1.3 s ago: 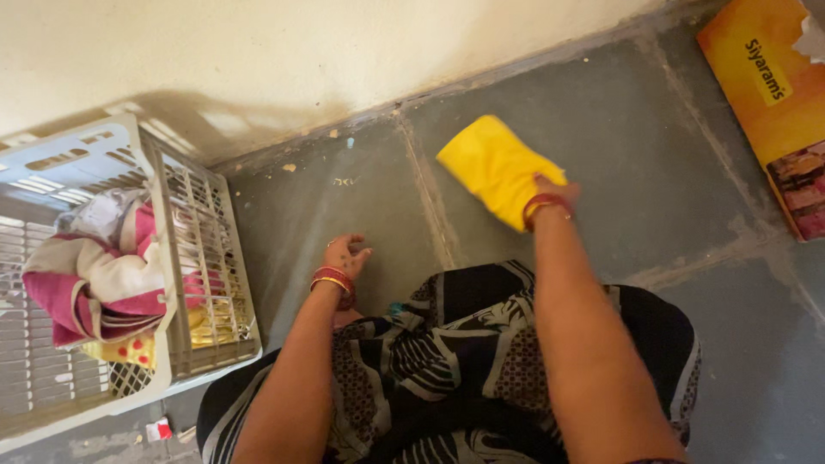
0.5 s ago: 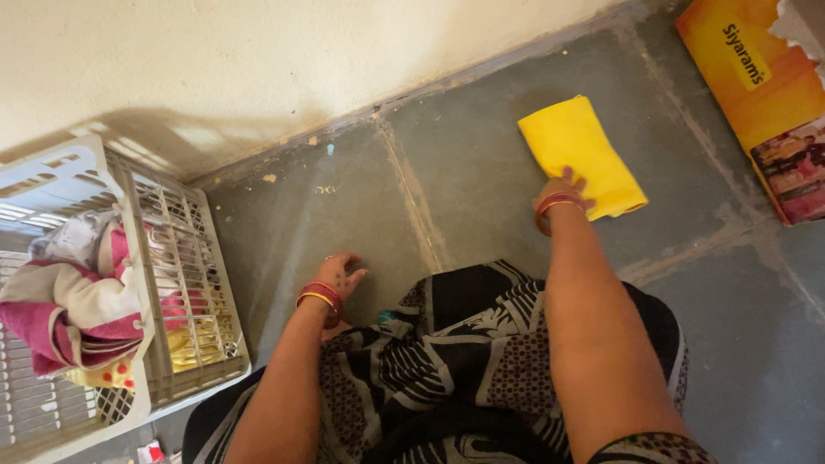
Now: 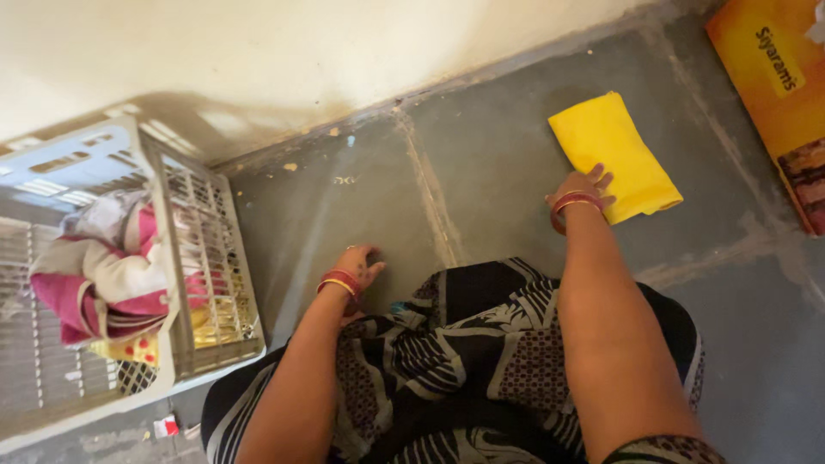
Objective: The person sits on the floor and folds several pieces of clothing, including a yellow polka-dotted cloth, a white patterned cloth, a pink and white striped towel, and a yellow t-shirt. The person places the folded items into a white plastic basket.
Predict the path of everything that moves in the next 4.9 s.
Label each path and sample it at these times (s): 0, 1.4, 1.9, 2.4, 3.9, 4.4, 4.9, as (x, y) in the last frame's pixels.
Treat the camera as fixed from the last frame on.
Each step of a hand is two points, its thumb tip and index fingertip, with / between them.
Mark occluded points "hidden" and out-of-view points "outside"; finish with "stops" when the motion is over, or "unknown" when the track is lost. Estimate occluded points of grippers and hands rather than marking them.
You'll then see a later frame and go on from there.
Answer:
pink and white striped towel: (103, 281) (150, 256) outside hidden (402, 253) (411, 242) (426, 246)
left hand: (383, 266)/(377, 252) (131, 289)/(125, 294) outside unknown
right hand: (548, 200)/(576, 176) (437, 284)/(440, 268) (440, 292)/(441, 270) (424, 278)/(423, 237) (433, 282)/(433, 249) (476, 244)/(476, 228) (606, 49)/(586, 43)

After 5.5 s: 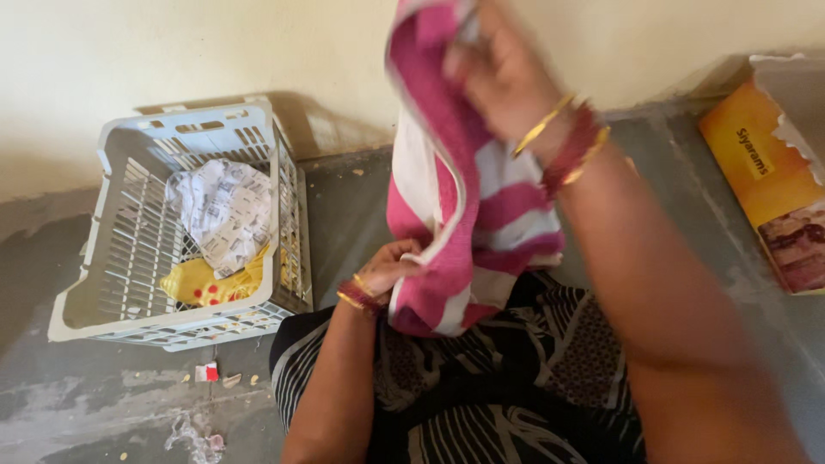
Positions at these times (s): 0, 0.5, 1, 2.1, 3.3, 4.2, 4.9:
pink and white striped towel: (464, 206) (454, 232) (453, 237) (471, 237) (495, 203) (442, 234) (438, 251)
left hand: (422, 266)/(427, 259) (460, 281)/(450, 285) (448, 277)/(428, 284) (377, 237)/(363, 218) (290, 171)/(275, 179) (439, 291)/(443, 280) (408, 283)/(407, 275)
right hand: (470, 73)/(466, 45) (467, 293)/(460, 288) (456, 298)/(445, 289) (570, 220)/(577, 217) (639, 195)/(648, 196) (479, 288)/(466, 272) (499, 269)/(504, 254)

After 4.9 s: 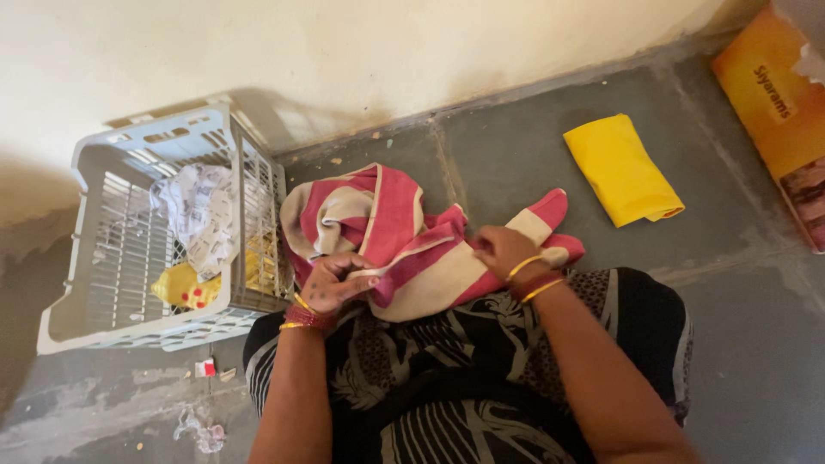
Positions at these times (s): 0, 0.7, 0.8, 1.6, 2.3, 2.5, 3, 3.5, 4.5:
pink and white striped towel: (406, 245) (404, 248) (408, 249) (404, 249) (403, 247) (398, 255) (414, 248) (390, 239) (418, 258)
left hand: (373, 284)/(372, 275) (386, 293)/(387, 289) (386, 288)/(387, 282) (364, 273)/(367, 265) (379, 303)/(384, 293) (375, 293)/(375, 289) (400, 286)/(399, 283) (408, 285)/(408, 281) (394, 268)/(390, 265)
right hand: (475, 256)/(480, 240) (560, 207)/(556, 186) (570, 213)/(566, 191) (478, 263)/(476, 248) (469, 253)/(464, 248) (503, 223)/(507, 222) (613, 174)/(621, 168) (426, 296)/(414, 279) (552, 192)/(554, 199)

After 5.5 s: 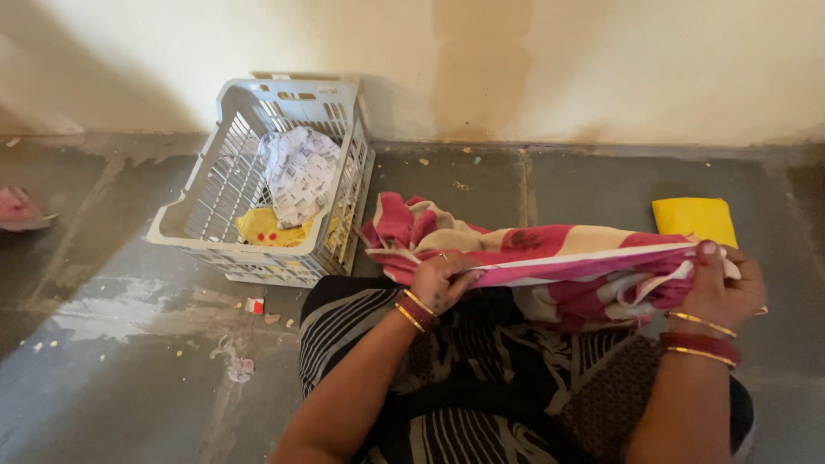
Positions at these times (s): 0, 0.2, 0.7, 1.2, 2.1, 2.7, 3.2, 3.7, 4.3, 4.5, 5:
pink and white striped towel: (528, 258) (493, 262) (490, 263) (495, 260) (652, 214) (699, 171) (572, 269) (578, 290) stops
left hand: (476, 274)/(477, 267) (478, 276)/(478, 271) (484, 282)/(481, 275) (484, 284)/(484, 278) (581, 283)/(590, 273) (623, 321)/(618, 311) (495, 303)/(485, 293) (491, 314)/(492, 300) (485, 298)/(487, 287) stops
right hand: (693, 243)/(693, 248) (595, 257)/(598, 257) (538, 266)/(534, 256) (505, 294)/(502, 267) outside (501, 116)/(516, 59) (514, 247)/(515, 245) (547, 254)/(544, 246) (496, 286)/(491, 282) stops

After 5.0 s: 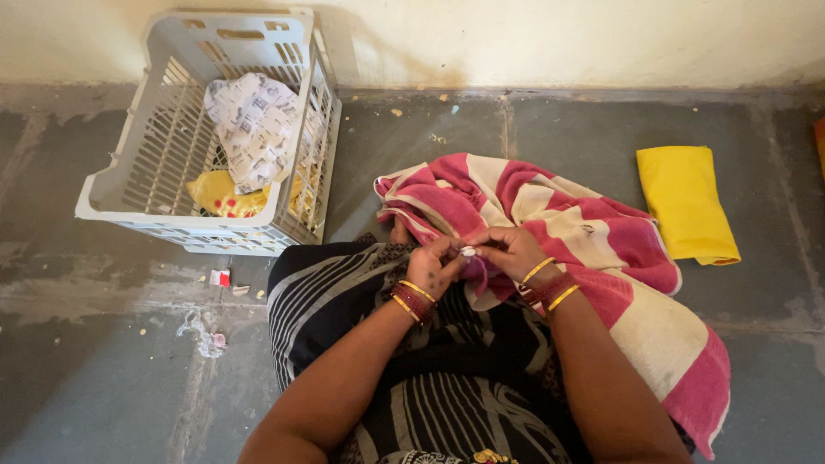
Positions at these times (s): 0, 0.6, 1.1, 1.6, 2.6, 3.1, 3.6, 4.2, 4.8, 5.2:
pink and white striped towel: (567, 251) (566, 250) (571, 245) (598, 250) (674, 198) (629, 68) (497, 184) (509, 198) stops
left hand: (467, 259)/(467, 249) (468, 256)/(461, 251) (474, 258)/(466, 248) (461, 274)/(448, 244) (383, 96)/(383, 80) outside (340, 169)/(339, 172) (373, 213)/(372, 205) (520, 240)/(525, 230) (504, 214)/(510, 211)
right hand: (477, 253)/(470, 247) (485, 257)/(476, 230) (502, 232)/(498, 218) (684, 280)/(689, 267) outside outside (692, 222)/(695, 217) (731, 248)/(742, 238) (754, 253)/(768, 243) (752, 251)/(762, 241)

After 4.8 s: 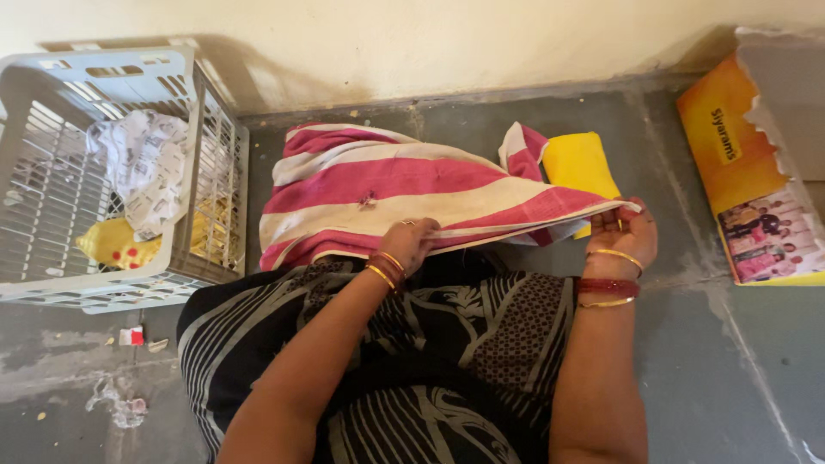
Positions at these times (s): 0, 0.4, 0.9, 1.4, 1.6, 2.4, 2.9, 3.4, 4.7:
pink and white striped towel: (419, 196) (414, 197) (418, 198) (404, 194) (401, 193) (402, 194) (414, 196) (400, 196) (395, 192)
left hand: (431, 239)/(434, 229) (407, 217)/(412, 214) (420, 257)/(429, 248) (412, 258)/(415, 250) (412, 257)/(415, 253) (412, 266)/(416, 259) (408, 259)/(411, 254) (372, 227)/(373, 221) (369, 246)/(367, 241)
right hand: (627, 213)/(636, 202) (625, 212)/(631, 202) (632, 210)/(631, 206) (635, 203)/(632, 200) (631, 205)/(631, 197) (631, 204)/(632, 200) (620, 201)/(636, 194) (612, 198)/(627, 190) (516, 201)/(521, 187)

